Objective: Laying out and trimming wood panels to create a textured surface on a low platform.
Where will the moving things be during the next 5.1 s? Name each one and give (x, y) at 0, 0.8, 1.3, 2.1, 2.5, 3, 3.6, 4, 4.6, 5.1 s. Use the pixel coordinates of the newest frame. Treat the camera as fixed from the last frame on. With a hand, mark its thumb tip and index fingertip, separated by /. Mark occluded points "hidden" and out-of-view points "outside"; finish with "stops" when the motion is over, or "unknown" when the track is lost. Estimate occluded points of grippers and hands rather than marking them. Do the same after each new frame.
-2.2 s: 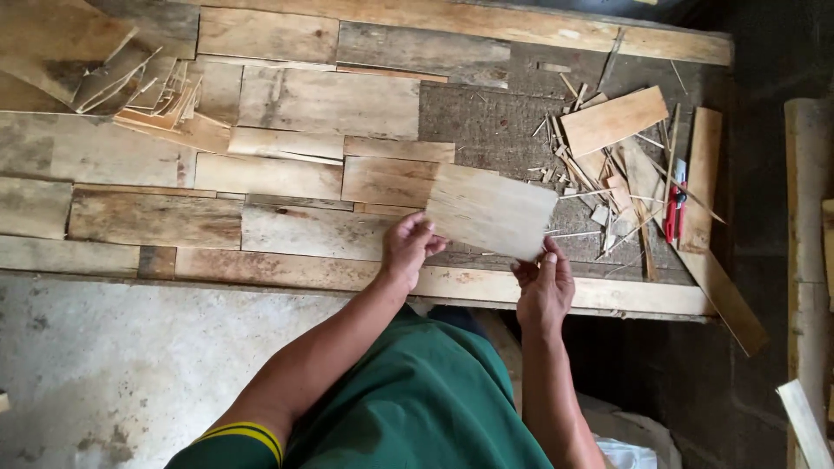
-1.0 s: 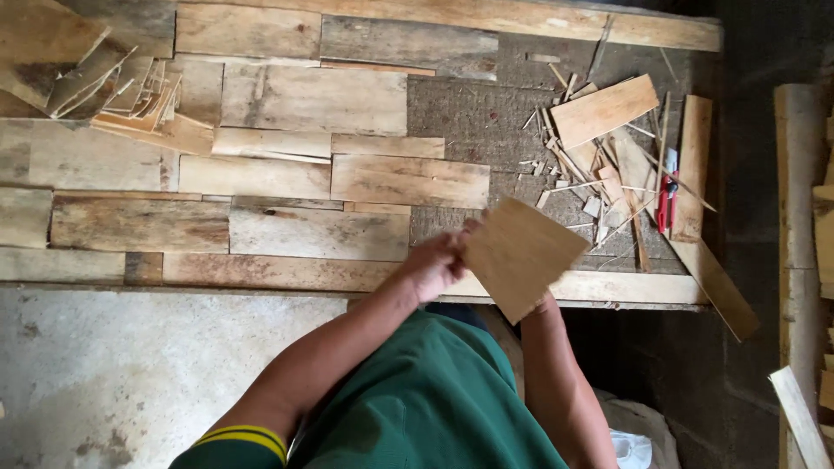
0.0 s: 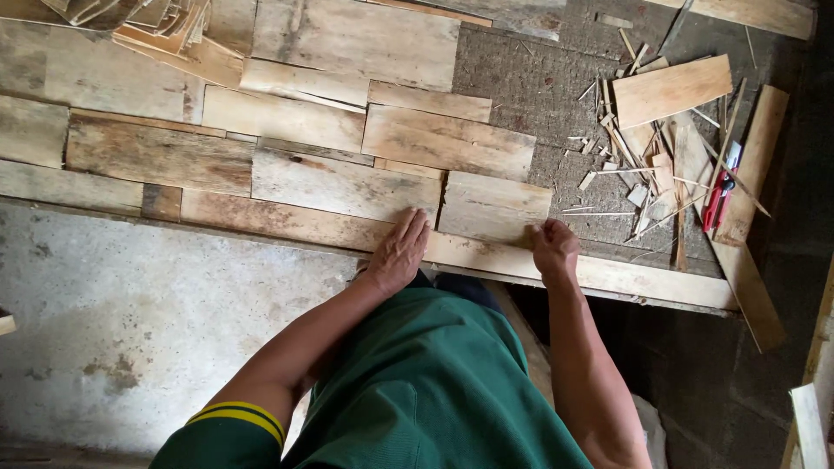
pale rectangular wood veneer panel: (494, 208) (489, 207) (487, 207) (485, 206) (492, 221) (531, 196) (522, 94) (505, 79) stops
left hand: (424, 250)/(427, 222) (422, 247)/(431, 225) (422, 246)/(431, 225) (424, 248)/(431, 224) (426, 253)/(427, 226) (427, 247)/(426, 221) (431, 130)/(434, 102) (436, 108)/(444, 77) (425, 105)/(452, 85) (430, 103)/(452, 79)
right hand: (532, 225)/(535, 233) (526, 223)/(538, 222) (523, 221)/(536, 219) (534, 217)/(538, 216) (541, 225)/(542, 224) (582, 210)/(580, 212) (572, 103)/(574, 105) (555, 83)/(558, 85) stops

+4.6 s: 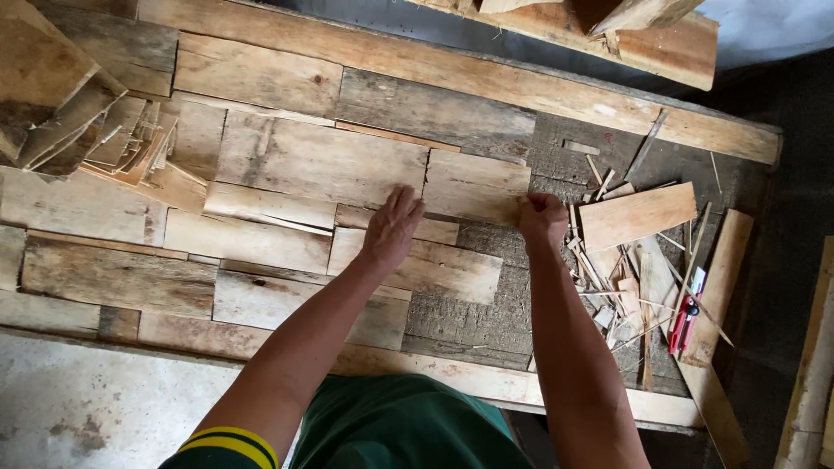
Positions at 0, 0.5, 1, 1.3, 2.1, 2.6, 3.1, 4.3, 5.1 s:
pale rectangular wood veneer panel: (477, 188) (476, 186) (478, 189) (478, 186) (527, 288) (473, 325) (416, 323) (422, 292) (578, 213)
orange-tan wood veneer panel: (637, 215) (637, 215) (637, 215) (637, 215) (637, 215) (637, 215) (637, 215) (647, 248) (628, 282)
small flat wood scrap: (581, 147) (581, 147) (581, 147) (581, 147) (581, 147) (581, 147) (587, 168) hidden hidden
left hand: (396, 220)/(423, 200) (401, 219)/(423, 197) (406, 222)/(420, 203) (411, 215)/(423, 199) (406, 218)/(420, 193) (422, 334)/(424, 315) (386, 368)/(369, 349) (397, 345)/(373, 329) (531, 221)/(528, 201)
right hand: (521, 198)/(529, 197) (522, 199)/(529, 198) (522, 198)/(529, 201) (522, 197)/(530, 199) (576, 314)/(570, 317) (527, 336)/(524, 333) (599, 209)/(600, 185) (668, 193)/(651, 190) (663, 244)/(646, 236)

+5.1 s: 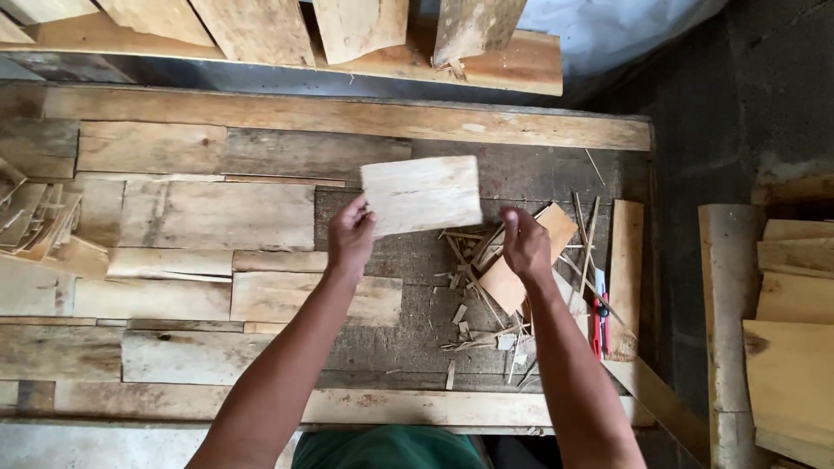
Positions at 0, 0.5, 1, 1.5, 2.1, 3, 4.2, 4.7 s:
pale rectangular wood veneer panel: (421, 195) (457, 203) (470, 172) (455, 166) (452, 167) stops
red utility knife: (601, 322) (601, 322) (601, 322) (601, 322) (601, 322) (601, 322) (601, 322) (591, 304)
left hand: (374, 210)/(371, 192) (401, 200)/(408, 203) (380, 178)/(399, 160) (398, 170)/(413, 158) (386, 176)/(409, 160) (391, 171)/(408, 166) (404, 170)/(417, 160) (402, 176)/(420, 162)
right hand: (510, 211)/(504, 207) (544, 195)/(505, 186) (506, 187)/(511, 181) (490, 179)/(497, 175) (492, 185)/(499, 175) (488, 181)/(497, 167) (523, 217)/(529, 206) (580, 311)/(600, 314)

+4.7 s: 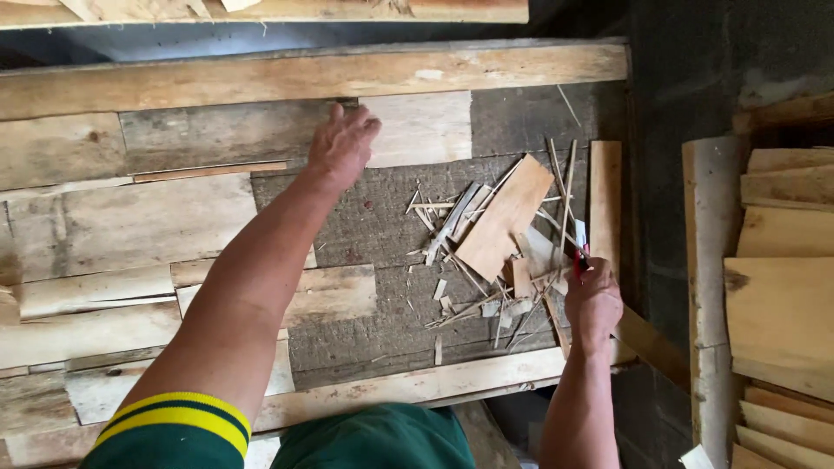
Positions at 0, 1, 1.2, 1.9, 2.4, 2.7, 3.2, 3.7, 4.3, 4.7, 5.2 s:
pale rectangular wood veneer panel: (416, 128) (413, 136) (415, 137) (410, 123) (409, 122) (409, 121) (404, 126) stops
red utility knife: (582, 261) (592, 292) (542, 257) (395, 157) (390, 159) (389, 157) (396, 161) (405, 159) (419, 158) (430, 156) (463, 159)
left hand: (357, 141)/(376, 120) (363, 140)/(362, 141) (359, 157)/(352, 145) (347, 148)/(339, 148) (341, 138)/(342, 149) (347, 138)/(344, 147) (359, 130)/(351, 130) (359, 130)/(351, 126) (356, 127)/(345, 137) stops
right hand: (571, 268)/(592, 268) (589, 313)/(593, 295) (477, 247)/(469, 235) (401, 167)/(404, 157) (404, 159)/(405, 160) (409, 156)/(404, 156) (410, 155)/(407, 161) (421, 155)/(417, 157) (435, 151)/(432, 159) (445, 151)/(442, 153) (484, 159)/(475, 161)

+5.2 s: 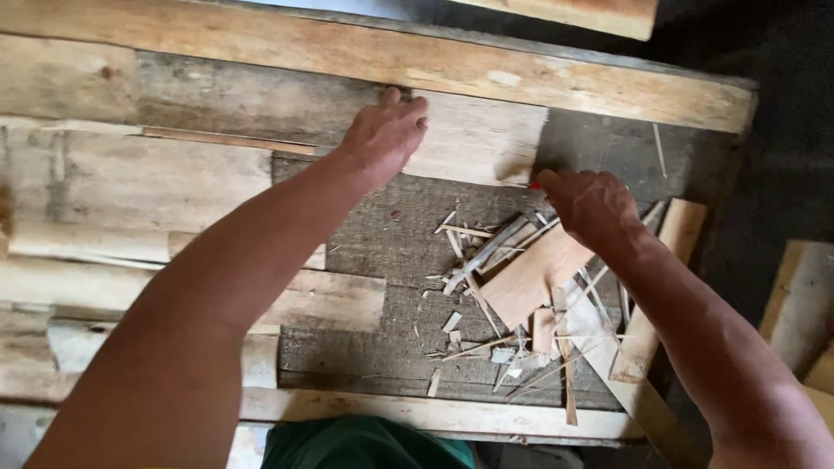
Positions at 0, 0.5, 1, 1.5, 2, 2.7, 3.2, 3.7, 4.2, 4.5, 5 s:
pale rectangular wood veneer panel: (474, 138) (471, 138) (476, 134) (476, 135) (476, 134) (471, 136) (473, 135) (480, 140) (479, 138) (489, 124) (484, 126)
red utility knife: (536, 185) (601, 194) (439, 168) (438, 166) (436, 168) (519, 179) (609, 201) (500, 197) (484, 200) (491, 276) (522, 188)
thin pale veneer strip: hidden hidden hidden hidden hidden hidden (465, 179) (457, 178) (452, 179) (458, 298) (471, 325)
left hand: (420, 130)/(411, 132) (414, 124)/(405, 122) (393, 147)/(391, 147) (409, 137)/(433, 115) (402, 139)/(391, 155) (420, 134)/(399, 135) (426, 126)/(409, 120) (436, 123)/(413, 126) (422, 133)/(416, 127) (453, 130)/(440, 96) (446, 137)/(445, 137)
right hand: (561, 195)/(548, 191) (619, 212)/(597, 195) (458, 172)/(458, 169) (453, 174)/(458, 167) (475, 175)/(462, 170) (551, 189)/(534, 184) (614, 205)/(617, 207) (521, 193)/(499, 185) (514, 200)/(502, 187) (503, 263)/(489, 266) (530, 199)/(520, 180)

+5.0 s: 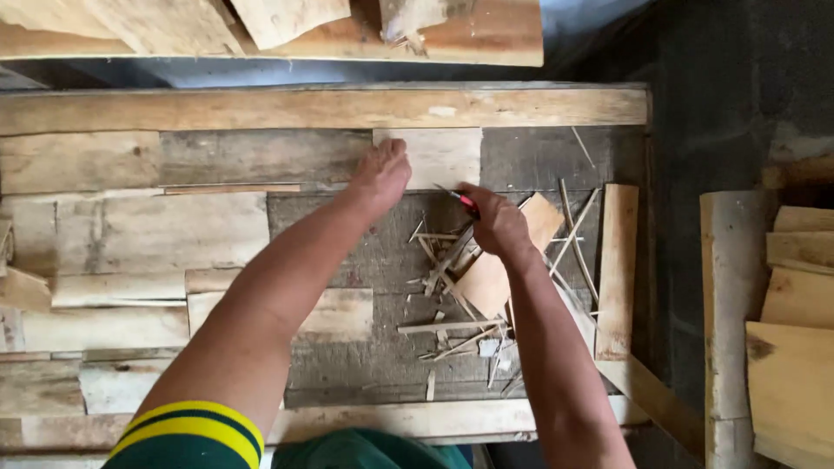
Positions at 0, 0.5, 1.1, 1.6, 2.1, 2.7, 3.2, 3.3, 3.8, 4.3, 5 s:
red utility knife: (467, 202) (484, 193) (483, 172) (479, 173) (477, 169) (473, 166) (472, 170) (473, 172) (480, 163) stops
left hand: (396, 170)/(398, 171) (435, 166)/(450, 148) (429, 178)/(456, 162) (448, 173)/(460, 159) (432, 176)/(455, 165) (431, 173)/(458, 154) (428, 171)/(461, 140) (432, 175)/(459, 138) (425, 170)/(458, 144) (422, 167)/(455, 143) (428, 172)/(455, 124)
right hand: (475, 211)/(464, 196) (470, 211)/(463, 196) (490, 195)/(495, 159) (484, 203)/(491, 158) (487, 202)/(485, 159) (485, 199)/(482, 153) (483, 196)/(482, 157) (483, 198)/(480, 160) (486, 184)/(486, 152) (479, 178)/(482, 148) (487, 176)/(481, 144)

